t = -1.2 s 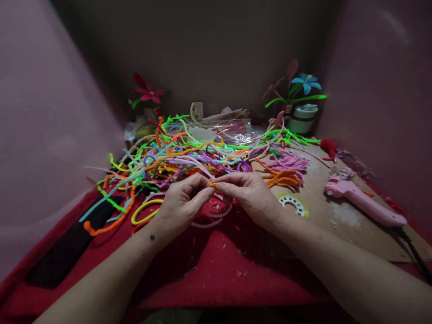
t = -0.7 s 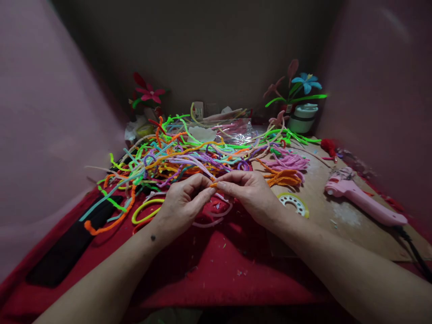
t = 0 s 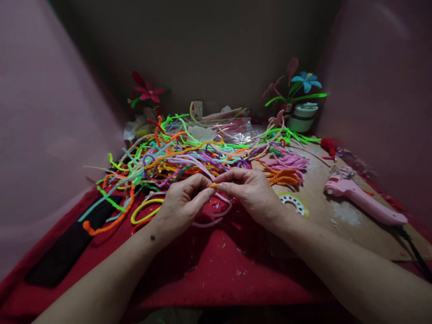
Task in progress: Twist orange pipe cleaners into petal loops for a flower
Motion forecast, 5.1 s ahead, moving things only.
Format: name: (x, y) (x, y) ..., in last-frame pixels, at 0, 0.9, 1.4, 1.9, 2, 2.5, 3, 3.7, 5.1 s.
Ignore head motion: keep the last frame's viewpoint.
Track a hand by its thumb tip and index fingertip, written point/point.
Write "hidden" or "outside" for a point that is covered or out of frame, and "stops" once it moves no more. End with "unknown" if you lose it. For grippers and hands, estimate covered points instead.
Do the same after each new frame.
orange pipe cleaner: (215, 185) (222, 187) (214, 185) (214, 190) (214, 191) (213, 194) (213, 190) (214, 197) (211, 177)
left hand: (216, 190)/(212, 195) (216, 192)/(213, 196) (214, 189)/(210, 198) (216, 192)/(209, 200) (216, 192)/(209, 201) (214, 189)/(209, 202) (211, 186)/(212, 196) (212, 191)/(203, 202) (211, 185)/(206, 188)
right hand: (216, 186)/(215, 183) (224, 183)/(223, 177) (218, 185)/(213, 184) (219, 194)/(215, 204) (217, 195)/(219, 209) (215, 196)/(215, 208) (216, 189)/(213, 195) (214, 187)/(217, 200) (220, 182)/(224, 192)

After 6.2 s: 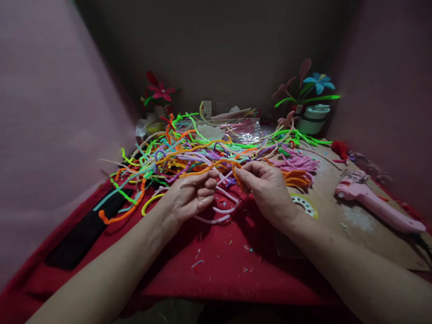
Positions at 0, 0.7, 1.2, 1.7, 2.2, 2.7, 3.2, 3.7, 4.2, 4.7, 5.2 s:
orange pipe cleaner: (228, 162) (224, 169) (224, 173) (225, 183) (223, 183) (231, 183) (235, 185) (232, 179) (229, 176) (232, 181) (230, 181)
left hand: (213, 174)/(219, 179) (225, 182)/(222, 181) (223, 187)/(221, 188) (224, 194)/(224, 198) (229, 192)/(222, 196) (234, 197)/(229, 182) (237, 215)/(239, 209) (237, 193)/(232, 189) (229, 184)/(227, 195) (228, 182)/(229, 194) (231, 184)/(226, 194)
right hand: (237, 170)/(241, 180) (232, 178)/(236, 187) (233, 183)/(237, 192) (232, 188)/(237, 195) (224, 187)/(235, 195) (229, 181)/(238, 187) (234, 176)/(239, 180) (230, 179)/(237, 185) (229, 177)/(234, 182) (234, 169)/(236, 178) (229, 175)/(234, 185)

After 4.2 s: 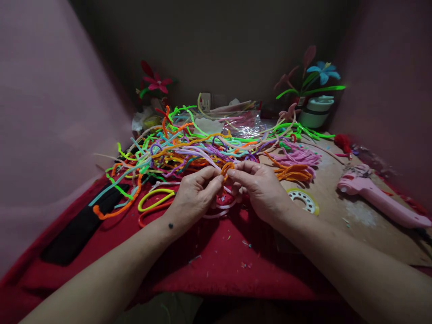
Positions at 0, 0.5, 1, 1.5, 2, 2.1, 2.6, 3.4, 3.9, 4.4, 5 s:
orange pipe cleaner: (227, 170) (230, 175) (228, 175) (227, 182) (223, 170) (224, 171) (226, 174) (221, 174) (219, 180) stops
left hand: (226, 179)/(224, 190) (226, 176)/(226, 189) (229, 178)/(224, 189) (226, 189)/(229, 196) (223, 182)/(223, 189) (222, 181)/(222, 187) (224, 185)/(222, 185) (220, 185)/(220, 188) (222, 182)/(220, 189) (220, 184)/(217, 189) (220, 187)/(218, 189)
right hand: (227, 171)/(232, 177) (232, 162)/(234, 172) (227, 168)/(232, 179) (228, 169)/(232, 178) (222, 172)/(226, 180) (221, 174)/(227, 184) (218, 179)/(223, 179) (215, 186)/(216, 181) (212, 191)/(216, 184) (214, 190)/(217, 181) (216, 186)/(225, 187)

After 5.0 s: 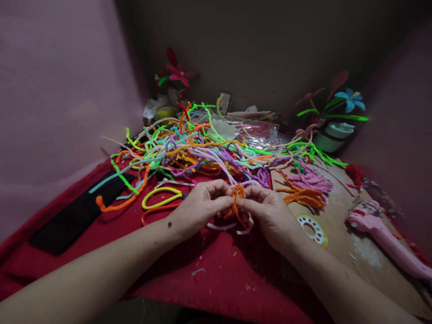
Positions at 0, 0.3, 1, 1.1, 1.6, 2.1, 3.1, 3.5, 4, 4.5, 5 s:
orange pipe cleaner: (238, 195) (237, 196) (237, 196) (237, 196) (237, 196) (239, 196) (240, 192) (234, 189) (244, 182) (243, 187) (245, 190)
left hand: (237, 201)/(234, 203) (235, 205)/(233, 205) (236, 204)/(235, 205) (236, 203)/(234, 205) (234, 203)/(233, 204) (235, 204)/(235, 204) (241, 201)/(236, 204) (238, 194)/(230, 202) (235, 194)/(234, 193) (234, 200)/(234, 200) (234, 203)/(237, 205)

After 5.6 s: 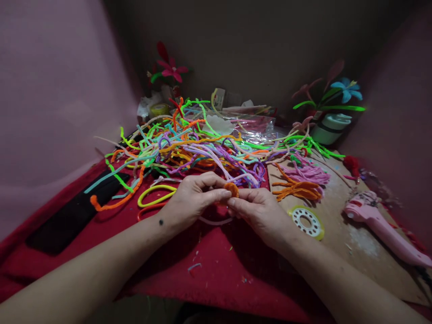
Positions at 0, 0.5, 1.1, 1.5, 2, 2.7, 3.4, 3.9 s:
orange pipe cleaner: (232, 191) (231, 201) (228, 193) (229, 193) (227, 195) (245, 174) (243, 178) (229, 188)
left hand: (230, 193)/(232, 196) (232, 202)/(236, 200) (231, 188)/(229, 191) (231, 187)/(228, 190) (230, 185)/(228, 187) (252, 202)/(242, 209) (244, 209)/(243, 214) (228, 179)/(228, 180)
right hand: (227, 202)/(228, 212) (225, 217)/(231, 227) (224, 206)/(225, 221) (225, 201)/(227, 219) (224, 205)/(228, 224) (237, 181)/(228, 180) (240, 185)/(232, 190) (225, 195)/(224, 208)

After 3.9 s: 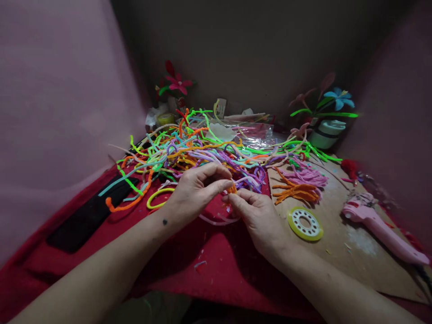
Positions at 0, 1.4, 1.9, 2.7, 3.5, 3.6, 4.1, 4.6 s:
left hand: (230, 181)/(230, 182) (226, 183)/(224, 190) (233, 189)/(227, 199) (231, 187)/(227, 194) (230, 199)/(229, 205) (233, 199)/(228, 205) (236, 193)/(236, 202) (232, 184)/(228, 195)
right hand: (228, 196)/(227, 208) (220, 199)/(223, 209) (225, 196)/(222, 206) (223, 204)/(222, 212) (229, 190)/(232, 199) (229, 191)/(233, 199) (224, 203)/(230, 207) (226, 199)/(227, 205)

